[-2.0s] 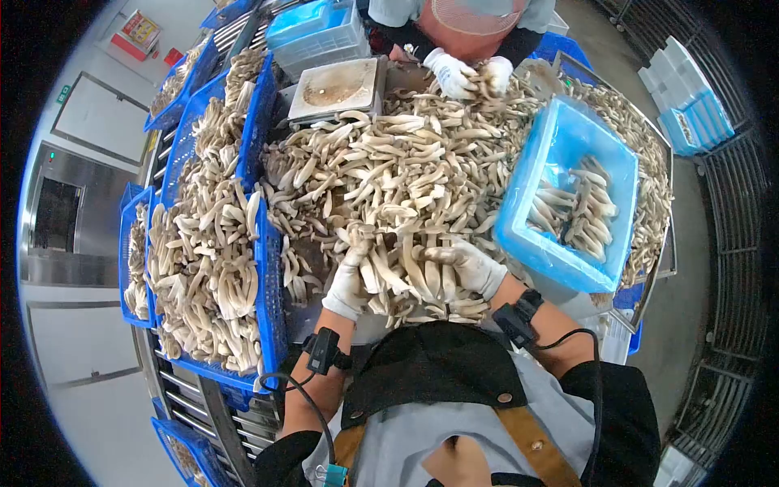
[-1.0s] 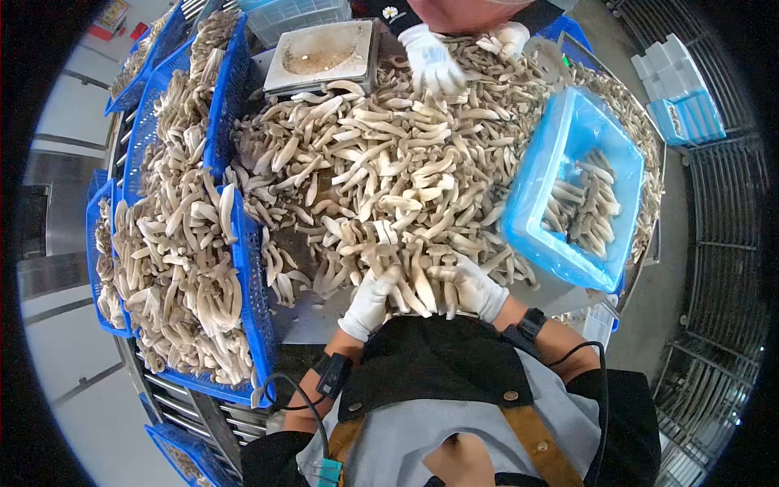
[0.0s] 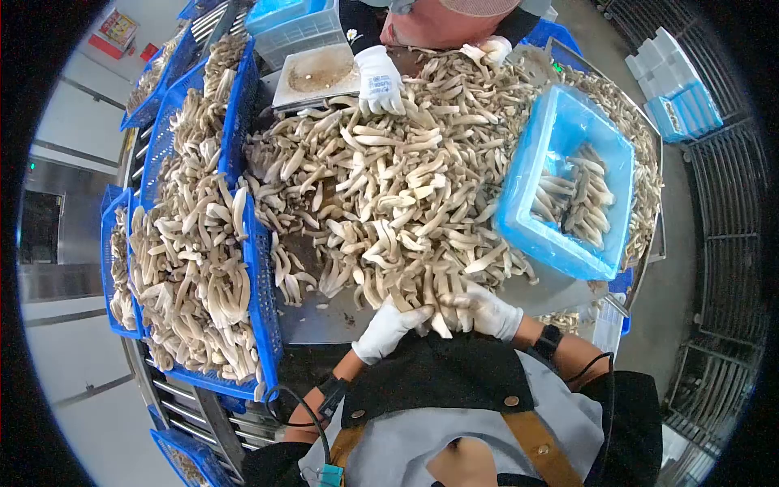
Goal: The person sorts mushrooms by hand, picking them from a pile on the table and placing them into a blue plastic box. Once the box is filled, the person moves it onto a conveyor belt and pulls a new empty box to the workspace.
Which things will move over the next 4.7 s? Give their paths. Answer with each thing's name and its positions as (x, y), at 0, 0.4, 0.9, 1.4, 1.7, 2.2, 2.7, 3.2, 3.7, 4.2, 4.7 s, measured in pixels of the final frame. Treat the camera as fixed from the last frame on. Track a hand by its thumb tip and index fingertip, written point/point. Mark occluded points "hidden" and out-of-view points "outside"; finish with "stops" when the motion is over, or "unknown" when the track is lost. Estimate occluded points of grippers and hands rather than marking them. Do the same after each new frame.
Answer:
bunch of long pale mushrooms: (431, 304) (430, 309) (480, 283) (621, 189) (622, 158) (602, 166) (595, 162) (599, 155) stops
left hand: (431, 307)/(429, 296) (440, 329)/(441, 298) (485, 305)/(493, 304) (641, 186)/(642, 196) (632, 141)/(636, 149) (599, 161)/(601, 166) (633, 159)/(637, 168) (449, 203)/(466, 188) (428, 207)/(438, 189) (391, 255)/(408, 233) (303, 301)/(314, 284)
right hand: (447, 291)/(434, 275) (445, 334)/(446, 286) (496, 314)/(493, 269) (642, 204)/(625, 175) (640, 160)/(622, 140) (623, 147)/(622, 141) (604, 173)/(603, 150) (568, 157)/(564, 154) (600, 167)/(596, 162) (573, 228)/(575, 215) (595, 242)/(594, 233)

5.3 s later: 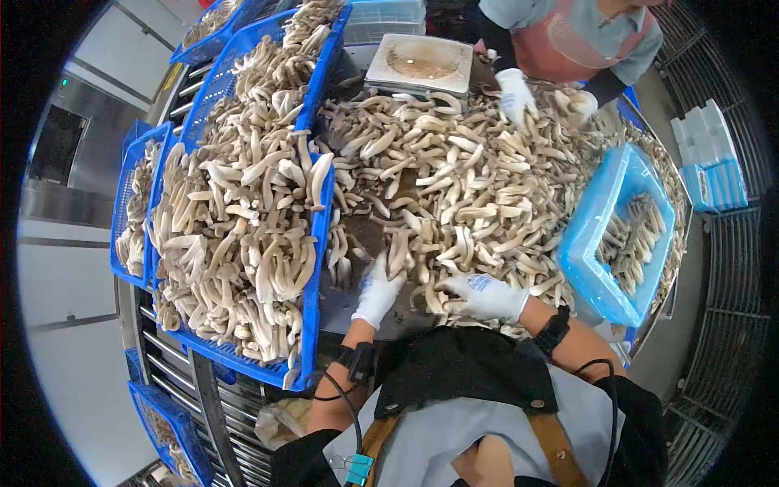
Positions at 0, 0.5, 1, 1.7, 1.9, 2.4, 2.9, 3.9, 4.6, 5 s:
small handful of mushrooms: (398, 250) (424, 239) (456, 253) (427, 214) (452, 194) hidden hidden hidden hidden hidden
bunch of brown-capped mushrooms: hidden hidden hidden hidden hidden hidden (430, 333) (384, 299) (377, 319) (395, 314)
left hand: (406, 277)/(386, 253) (430, 264)/(445, 256) (461, 275)/(462, 270) (439, 243)/(438, 253) (412, 224)/(398, 212) (434, 303)/(447, 302) (437, 344)/(442, 330) (371, 296)/(376, 275) (366, 324)/(379, 309) (389, 316)/(401, 308)
right hand: (451, 309)/(440, 285) (433, 255)/(427, 231) (468, 260)/(455, 251) (434, 229)/(422, 232) (447, 181)/(436, 188) (435, 334)/(440, 318) (412, 224)/(413, 212) (439, 253)/(438, 233) (442, 305)/(445, 269) (451, 307)/(442, 285)

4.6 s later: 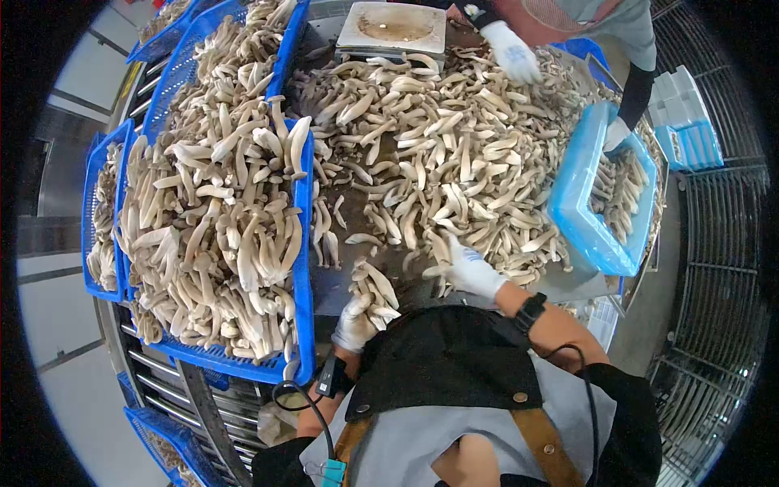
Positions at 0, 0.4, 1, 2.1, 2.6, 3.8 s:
bunch of brown-capped mushrooms: (375, 292) (395, 283) (405, 277) (587, 241) (652, 225) (621, 227)
left hand: (365, 299)/(375, 281) (389, 286)/(399, 276) (399, 266)/(408, 274) (575, 203)/(565, 190) (665, 238)/(658, 233) (486, 246)/(487, 239)
right hand: (441, 269)/(439, 232) (456, 268)/(441, 246) (444, 267)/(440, 245) (602, 263)/(597, 222) (642, 241)/(650, 210) (625, 246)/(624, 234)

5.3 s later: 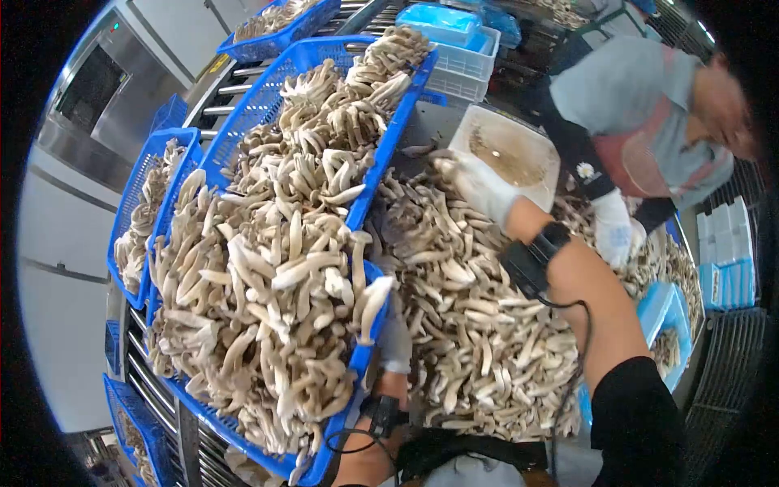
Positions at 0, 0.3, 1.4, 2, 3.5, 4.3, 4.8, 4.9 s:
bunch of beige mushrooms: hidden hidden hidden hidden (543, 417) (510, 369) (551, 298) (563, 305)
left hand: (404, 307)/(394, 287) (394, 310)/(395, 299) (479, 413)/(465, 370) (513, 410)/(514, 373) (540, 406)/(543, 401) (504, 392)/(505, 373) (567, 311)/(546, 298) (578, 319)/(562, 305)
right hand: (436, 171)/(428, 165) (402, 190)/(398, 190) (621, 335)/(628, 309) (611, 385)/(619, 354) (559, 417)/(565, 394) (586, 371)/(592, 358) (561, 424)/(557, 401) (583, 401)/(583, 378)

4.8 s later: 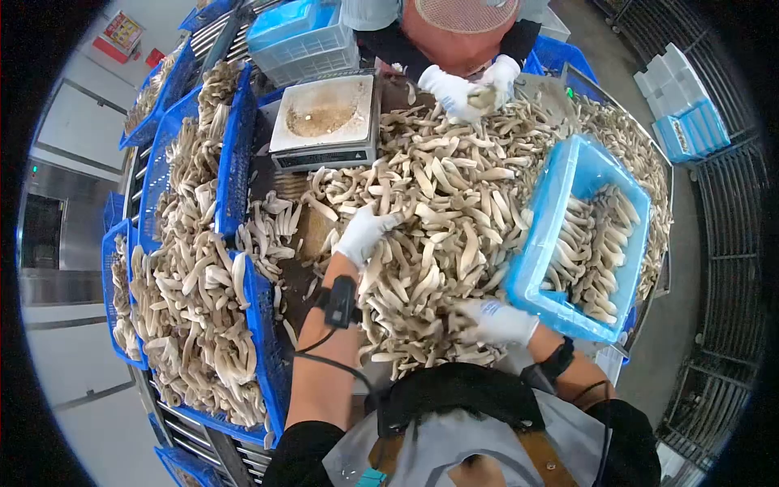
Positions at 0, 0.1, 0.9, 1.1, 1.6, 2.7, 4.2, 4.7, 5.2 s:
bunch of beige mushrooms: (387, 209) (388, 211) (395, 262) (365, 264) (375, 265) (440, 307) (439, 293) (425, 304) (428, 306)
left hand: (404, 214)/(391, 211) (404, 218)/(398, 211) (408, 278)/(409, 257) (386, 264)/(386, 253) (389, 277)/(374, 251) (443, 308)/(461, 294) (449, 301)/(449, 285) (418, 292)/(428, 282) (437, 302)/(441, 297)
right hand: (467, 330)/(452, 307) (462, 299)/(457, 274) (414, 275)/(412, 256) (416, 274)/(413, 259) (498, 222)/(497, 211) (456, 327)/(450, 303) (440, 328)/(427, 307) (488, 217)/(498, 198) (504, 235)/(507, 207)

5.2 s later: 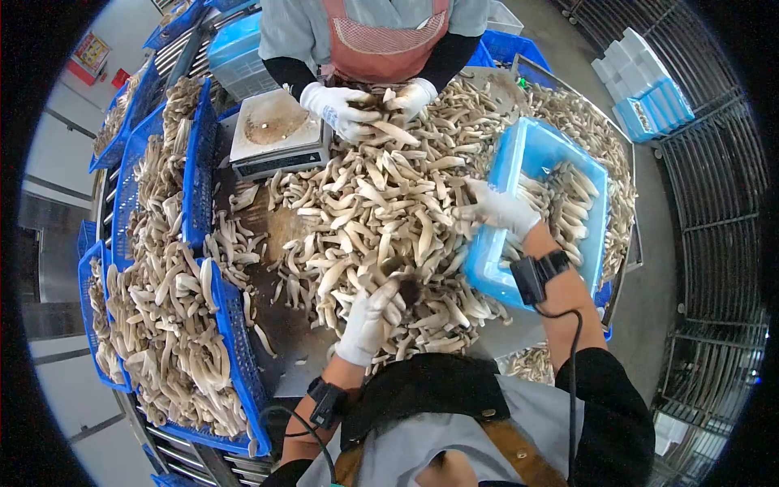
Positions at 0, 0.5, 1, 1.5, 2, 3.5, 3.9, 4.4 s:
bunch of beige mushrooms: (385, 290) (403, 303) (403, 332) (436, 329) (574, 270) hidden hidden hidden
left hand: (393, 284)/(397, 280) (391, 293)/(404, 284) (376, 322)/(394, 297) (440, 323)/(440, 310) (465, 336)/(460, 304) (309, 283)/(298, 263) (312, 297)/(307, 278) (338, 289)/(335, 282)
right hand: (454, 215)/(456, 190) (434, 281)/(431, 260) (430, 313)/(431, 294) (429, 347)/(438, 299) (574, 277)/(582, 250) (409, 228)/(404, 212) (411, 209)/(413, 182) (352, 256)/(344, 241)

